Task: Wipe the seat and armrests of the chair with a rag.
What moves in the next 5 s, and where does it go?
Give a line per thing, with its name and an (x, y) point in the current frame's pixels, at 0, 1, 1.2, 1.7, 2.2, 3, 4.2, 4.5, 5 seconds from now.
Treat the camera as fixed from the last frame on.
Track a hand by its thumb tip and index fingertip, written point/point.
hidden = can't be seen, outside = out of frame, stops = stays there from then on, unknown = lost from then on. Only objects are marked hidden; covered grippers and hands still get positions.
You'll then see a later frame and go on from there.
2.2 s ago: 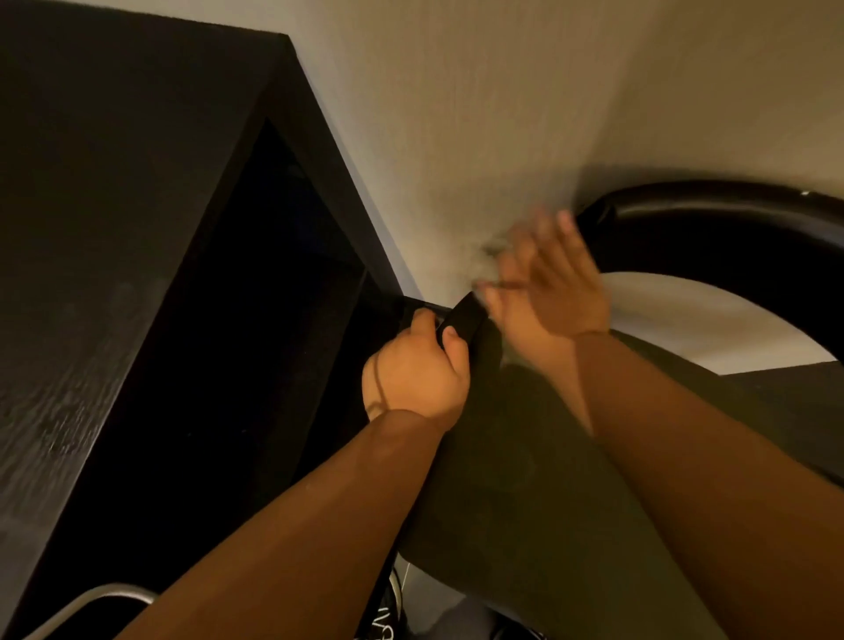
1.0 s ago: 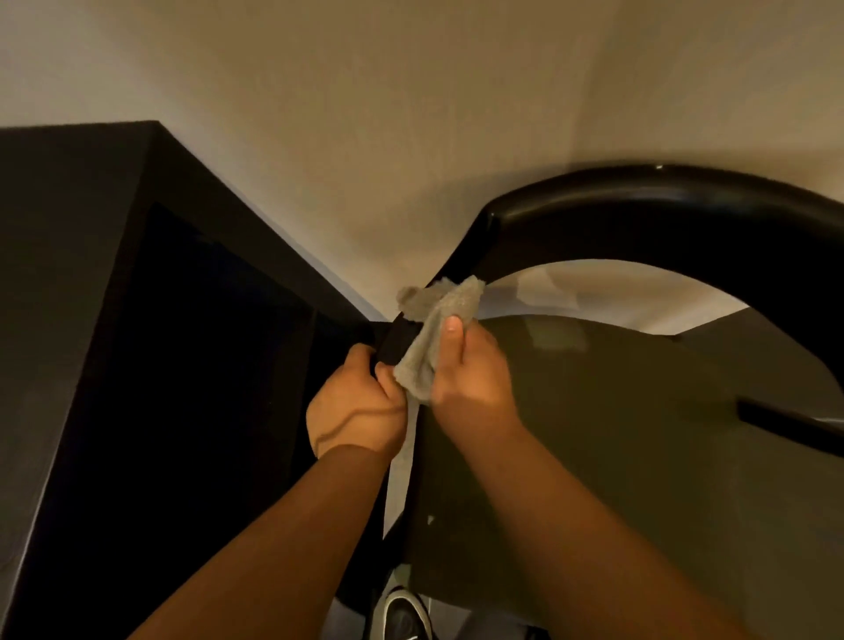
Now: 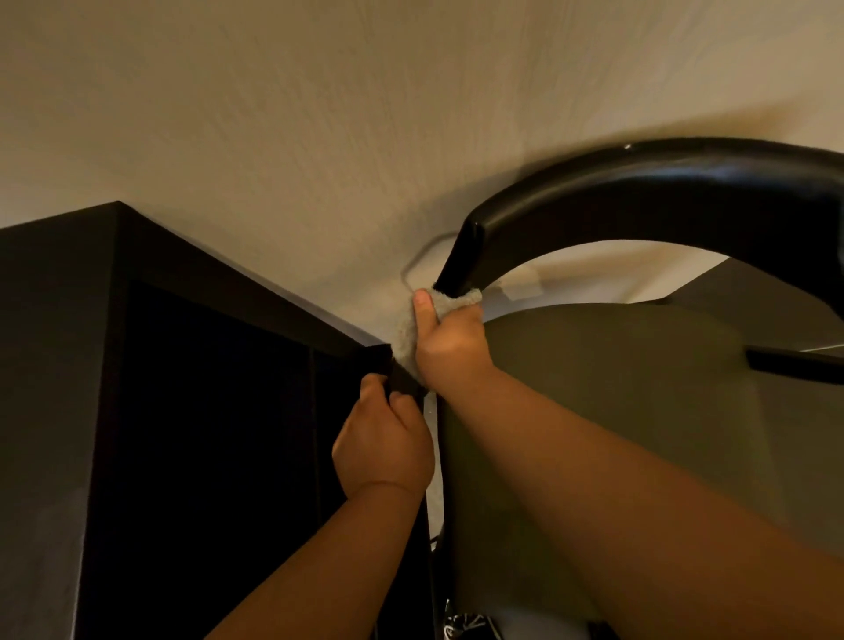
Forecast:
grey rag: (433, 317) (465, 274) (496, 249) (536, 203) (536, 201) (467, 248) (494, 226) (548, 210) (734, 129)
black armchair with green seat: (600, 402) (600, 396) (606, 394) (608, 393) (608, 393) (609, 392) (631, 383) (638, 388) (639, 382)
left hand: (389, 392)/(393, 388) (393, 394)/(397, 393) (395, 394)/(398, 395) (399, 394)/(399, 394) (397, 394)/(397, 396) (407, 384)/(399, 388) (453, 277)/(444, 287) (450, 254)/(443, 254) (444, 253)/(442, 277)
right hand: (417, 293)/(447, 310) (430, 251)/(522, 274) (453, 209)/(546, 238) (522, 146)/(583, 227) (545, 151)/(594, 212) (480, 192)/(542, 247) (509, 163)/(575, 234) (608, 169)/(591, 230) (842, 42)/(800, 78)

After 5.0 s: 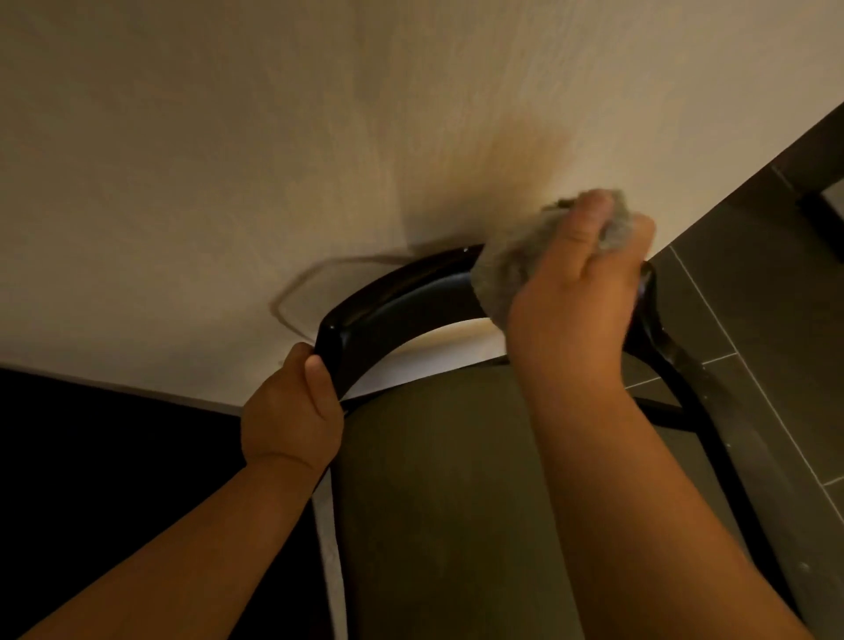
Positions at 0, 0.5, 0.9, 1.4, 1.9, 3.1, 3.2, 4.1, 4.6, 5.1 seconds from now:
grey rag: (534, 251) (519, 259) (526, 263) (518, 268) (511, 311) (522, 329) (590, 330) (654, 342) (494, 360) (511, 350)
black armchair with green seat: (508, 462) (487, 462) (493, 465) (491, 476) (496, 526) (552, 579) (557, 584) (541, 565) (589, 562) (575, 543)
left hand: (307, 353)/(316, 369) (309, 353)/(317, 366) (308, 352)/(317, 366) (315, 357)/(315, 356) (304, 419)/(309, 415) (426, 333)/(390, 361) (431, 334)/(392, 368) (532, 302)/(485, 316) (525, 282)/(477, 331) (516, 287)/(493, 317)
right hand: (590, 196)/(574, 212) (478, 259)/(526, 241) (500, 254)/(548, 247) (496, 255)/(548, 245) (487, 306)/(543, 291) (498, 347)/(545, 298) (552, 343)/(610, 308) (643, 344)/(668, 341) (518, 327)/(490, 356) (553, 301)/(501, 341)

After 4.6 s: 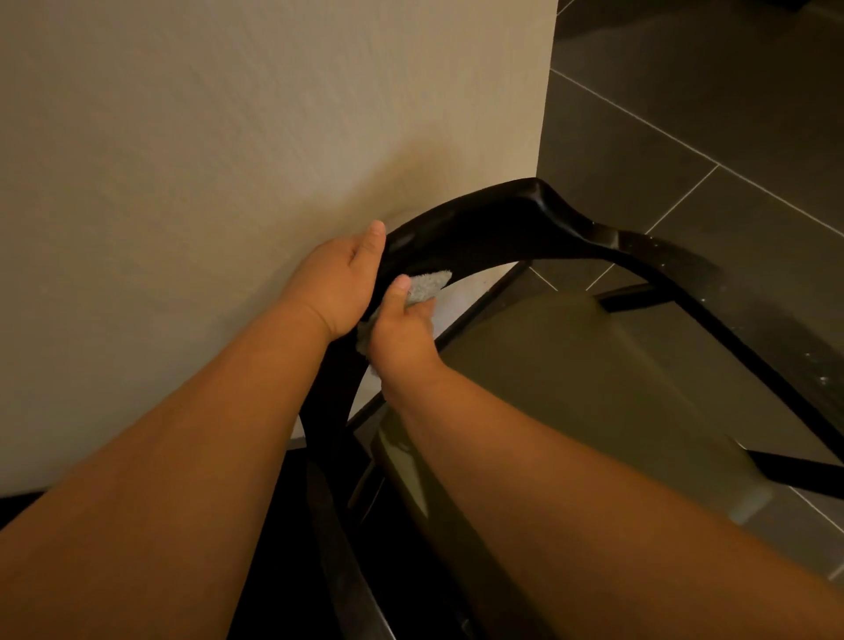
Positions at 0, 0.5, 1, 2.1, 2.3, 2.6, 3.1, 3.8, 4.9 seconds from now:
grey rag: (411, 296) (403, 281) (431, 274) (412, 293) (509, 241) (471, 248) (456, 264) (539, 229) (614, 221)
black armchair with green seat: (541, 416) (536, 408) (539, 406) (536, 398) (533, 405) (540, 408) (546, 410) (566, 410) (576, 393)
left hand: (378, 220)/(365, 281) (380, 228)/(389, 261) (380, 232)/(360, 279) (348, 264)/(350, 322) (345, 266)/(335, 323) (348, 266)/(348, 318) (345, 262)/(345, 319) (432, 222)/(420, 228) (495, 189)/(447, 219)
right hand: (401, 259)/(419, 294) (384, 225)/(411, 277) (426, 238)/(446, 272) (349, 262)/(424, 269) (475, 179)/(522, 236) (411, 214)/(494, 227) (389, 247)/(474, 242) (457, 256)/(546, 197) (560, 265)/(600, 201)

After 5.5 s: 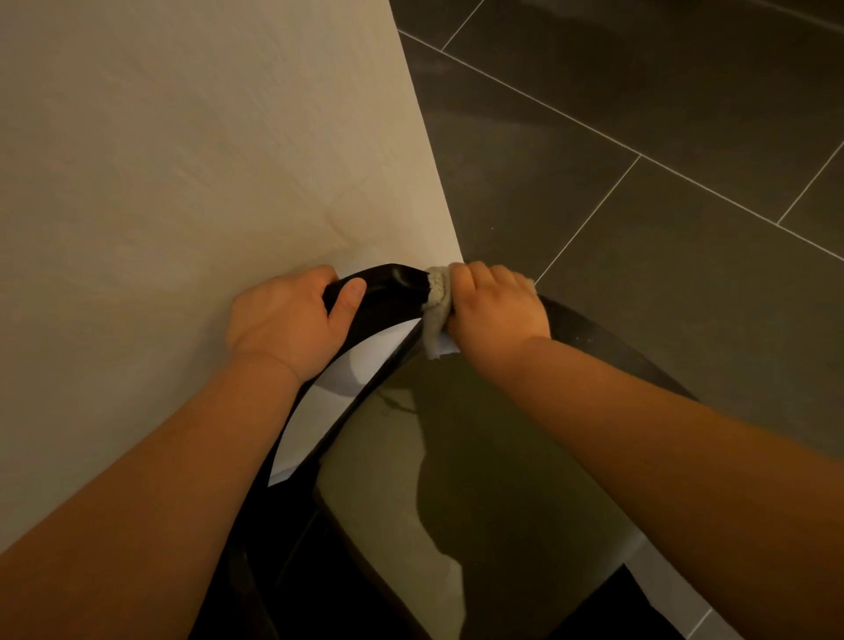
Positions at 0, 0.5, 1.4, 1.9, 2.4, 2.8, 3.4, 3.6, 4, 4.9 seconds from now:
grey rag: (446, 306) (429, 301) (471, 308) (458, 307) (461, 309) (470, 309) (506, 310) (562, 339) (565, 343) (586, 352)
black armchair with green seat: (462, 462) (458, 465) (463, 457) (462, 457) (466, 463) (467, 462) (474, 451) (479, 451) (482, 451) (485, 466)
left hand: (353, 278)/(326, 292) (354, 278)/(332, 288) (427, 270)/(393, 284) (424, 270)/(389, 284) (430, 273)/(391, 284) (438, 282)/(408, 273) (432, 285)/(417, 275) (427, 278)/(407, 284) (484, 298)/(480, 285) (547, 308)/(511, 293)
right hand: (452, 325)/(458, 282) (426, 334)/(439, 281) (479, 338)/(488, 292) (459, 334)/(478, 293) (468, 325)/(482, 289) (475, 334)/(495, 297) (512, 330)/(536, 302) (556, 358)/(602, 335) (564, 364)/(605, 336) (570, 372)/(617, 354)

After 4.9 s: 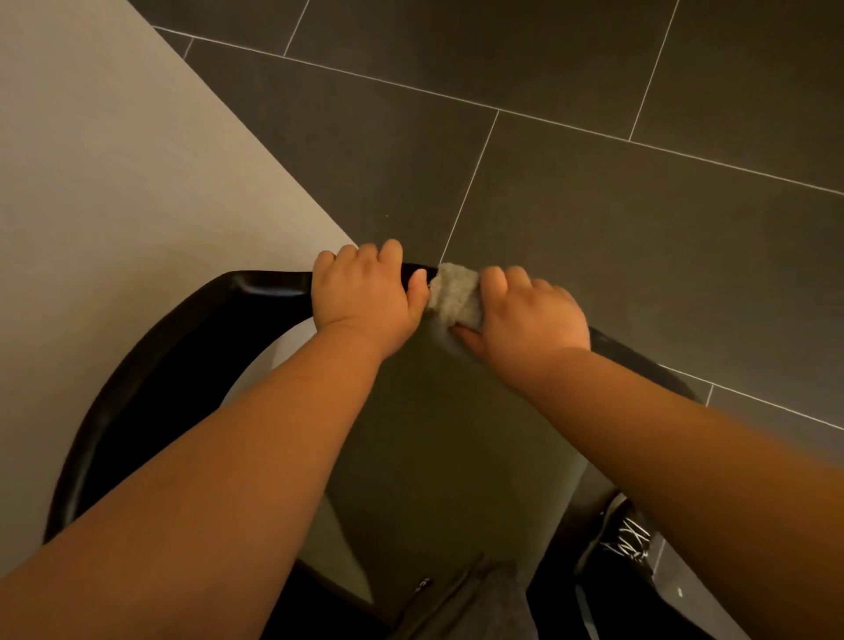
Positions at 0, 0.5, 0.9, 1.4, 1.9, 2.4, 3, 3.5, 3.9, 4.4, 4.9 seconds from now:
grey rag: (462, 298) (519, 318) (527, 327) (560, 347) (554, 345) (571, 330) (706, 401) (612, 414) (699, 505) hidden hidden
black armchair with green seat: (422, 442) (436, 453) (432, 454) (426, 449) (438, 461) (438, 456) (418, 462) stops
left hand: (415, 268)/(383, 266) (479, 282)/(457, 262) (479, 283)/(452, 256) (478, 278)/(452, 249) (522, 319)/(524, 276) (525, 313)/(522, 273) (495, 405)/(462, 355) (368, 464)/(334, 396) outside unknown
right hand: (452, 322)/(490, 291) (506, 354)/(543, 310) (516, 356)/(555, 310) (554, 374)/(598, 332) (558, 314)/(573, 327) (594, 329)/(607, 342) (725, 373)/(727, 381) (607, 340)/(618, 280) (691, 439)/(675, 343) unknown

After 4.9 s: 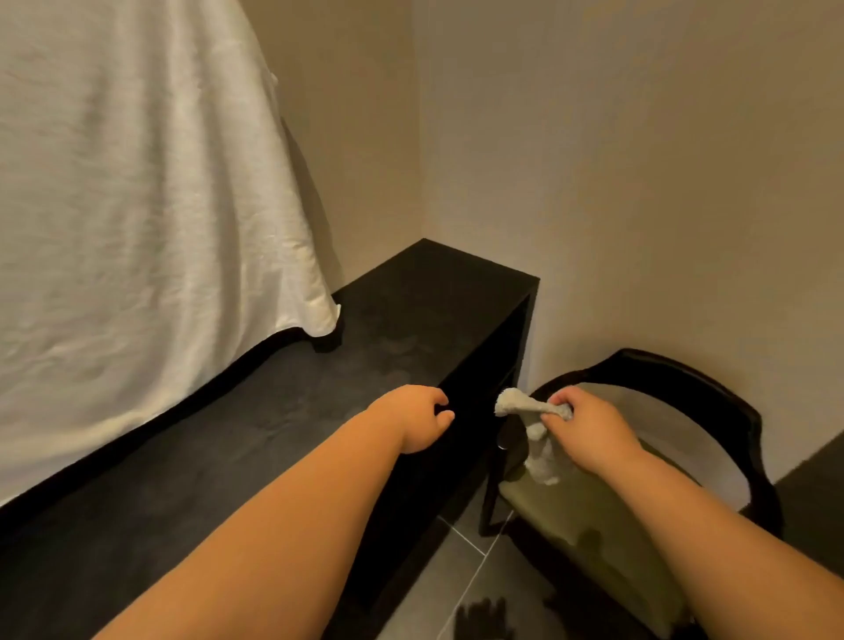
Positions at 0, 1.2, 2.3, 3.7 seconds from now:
grey rag: (534, 429) outside hidden hidden
left hand: (447, 411)/(442, 400) outside unknown
right hand: (544, 411)/(546, 411) outside unknown

